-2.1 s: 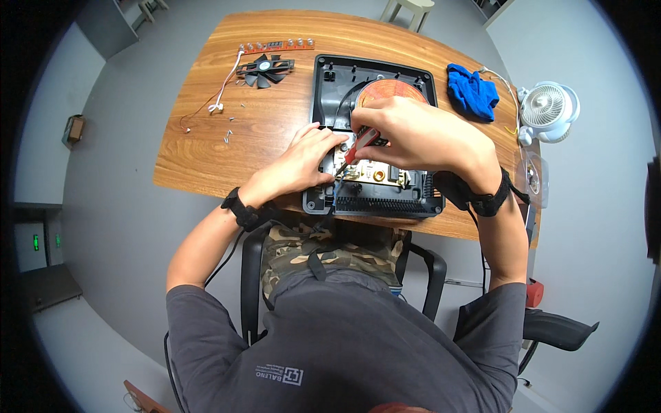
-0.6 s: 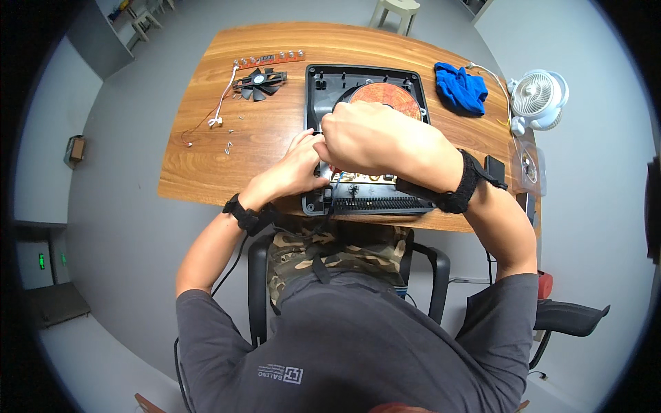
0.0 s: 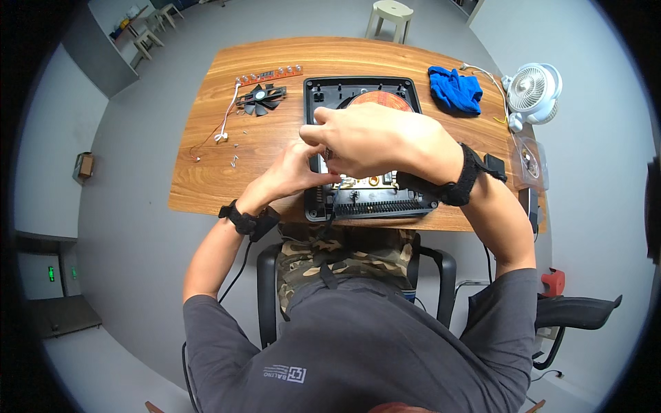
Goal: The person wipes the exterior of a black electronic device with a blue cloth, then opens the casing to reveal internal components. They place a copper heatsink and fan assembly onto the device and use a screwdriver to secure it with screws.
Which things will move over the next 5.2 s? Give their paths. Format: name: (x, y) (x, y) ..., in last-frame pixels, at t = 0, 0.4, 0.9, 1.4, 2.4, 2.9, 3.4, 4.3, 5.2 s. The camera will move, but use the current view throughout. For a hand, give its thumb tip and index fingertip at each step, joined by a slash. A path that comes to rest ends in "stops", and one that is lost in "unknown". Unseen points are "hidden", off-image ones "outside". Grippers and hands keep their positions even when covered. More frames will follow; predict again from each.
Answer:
screwdriver with red, white and black handle: (328, 157) (330, 160) (331, 165) (329, 171) (318, 168) (321, 166) hidden hidden (317, 169)
right hand: (331, 159)/(329, 142) (317, 158)/(338, 152) (323, 149)/(330, 136) (324, 155)/(334, 150) (310, 156)/(325, 142) (322, 152)/(339, 144) (327, 155)/(339, 147) (331, 157)/(336, 150) (332, 167)/(336, 159)

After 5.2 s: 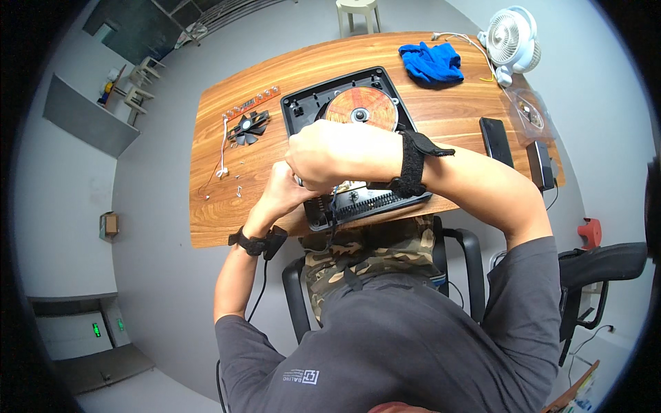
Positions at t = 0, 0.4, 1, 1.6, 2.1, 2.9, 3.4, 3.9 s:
screwdriver with red, white and black handle: (302, 182) (304, 184) (328, 163) (350, 145) (435, 120) (430, 128) (426, 124) (426, 124)
left hand: (328, 192)/(320, 165) (321, 189)/(317, 171) (318, 187)/(316, 176) (327, 153)/(328, 135) (321, 127)/(318, 118) (340, 112)/(332, 107) (347, 109)/(336, 106) (347, 104)/(338, 102)
right hand: (317, 176)/(320, 168) (322, 181)/(319, 169) (318, 173)/(318, 171) (346, 151)/(356, 138) (431, 132)/(440, 126) (431, 138)/(447, 133) (396, 137)/(405, 118) (389, 138)/(397, 114)

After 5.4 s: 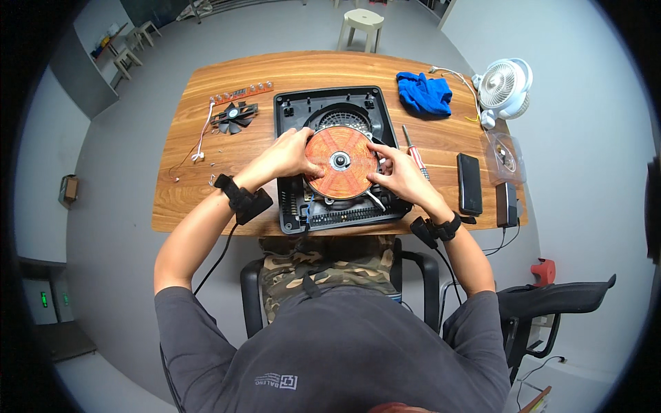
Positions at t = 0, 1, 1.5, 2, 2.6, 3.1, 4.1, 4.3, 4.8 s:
left hand: (321, 174)/(310, 134) (316, 184)/(303, 145) (315, 187)/(303, 147) (316, 184)/(305, 144) (317, 182)/(308, 143) (317, 181)/(310, 142) (320, 179)/(310, 139) (317, 171)/(308, 136) (229, 138)/(228, 132)
right hand: (370, 177)/(369, 144) (365, 178)/(366, 152) (364, 187)/(366, 158) (370, 180)/(371, 160) (370, 181)/(370, 165) (370, 178)/(371, 165) (372, 182)/(374, 162) (381, 174)/(383, 154) (433, 166)/(439, 153)

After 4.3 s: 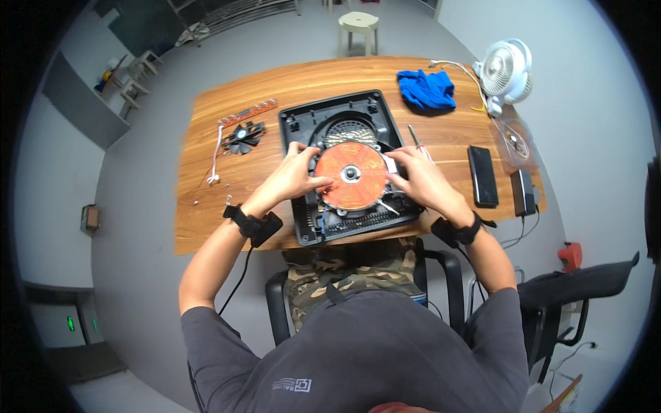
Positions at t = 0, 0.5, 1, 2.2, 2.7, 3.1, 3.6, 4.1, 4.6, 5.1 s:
screwdriver with red, white and black handle: (422, 151) (422, 151) (422, 155) (419, 160) (440, 149) (396, 168) (381, 177) (377, 178) (378, 170) (378, 170)
left hand: (329, 181)/(316, 148) (241, 158)/(239, 152) (231, 171)/(232, 166) (245, 163)/(251, 157) (298, 175)/(297, 174) (321, 163)/(325, 162) (324, 170)/(328, 167) (330, 179)/(331, 178) (325, 170)/(328, 167) (327, 170)/(331, 172)
right hand: (391, 177)/(391, 157) (444, 162)/(448, 148) (429, 166)/(439, 160) (420, 173)/(429, 160) (443, 159)/(445, 150) (410, 179)/(411, 163) (397, 188)/(397, 172) (398, 182)/(402, 163) (404, 170)/(409, 156) (402, 170)/(407, 156)

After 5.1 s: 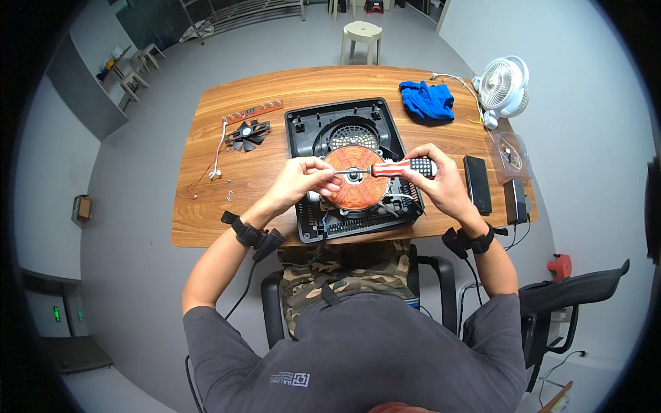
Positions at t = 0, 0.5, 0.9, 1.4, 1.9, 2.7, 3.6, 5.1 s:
screwdriver with red, white and black handle: (387, 169) (385, 184) (375, 194) (367, 195) (355, 195) (345, 197) hidden hidden
small metal screw: (335, 171) (337, 197) (342, 210) (343, 211) hidden hidden hidden hidden
left hand: (331, 171)/(334, 174) (337, 219)/(353, 182) (341, 221)/(355, 185) (342, 221)/(355, 186) (342, 222)/(354, 186) (339, 221)/(349, 184) (341, 214)/(343, 193) (345, 203)/(346, 181)
right hand: (405, 173)/(409, 160) (402, 191)/(403, 167) (392, 201)/(388, 179) (383, 205)/(375, 180) (359, 208)/(353, 180) (344, 201)/(332, 175) (326, 183)/(343, 167) (336, 182)/(348, 178)

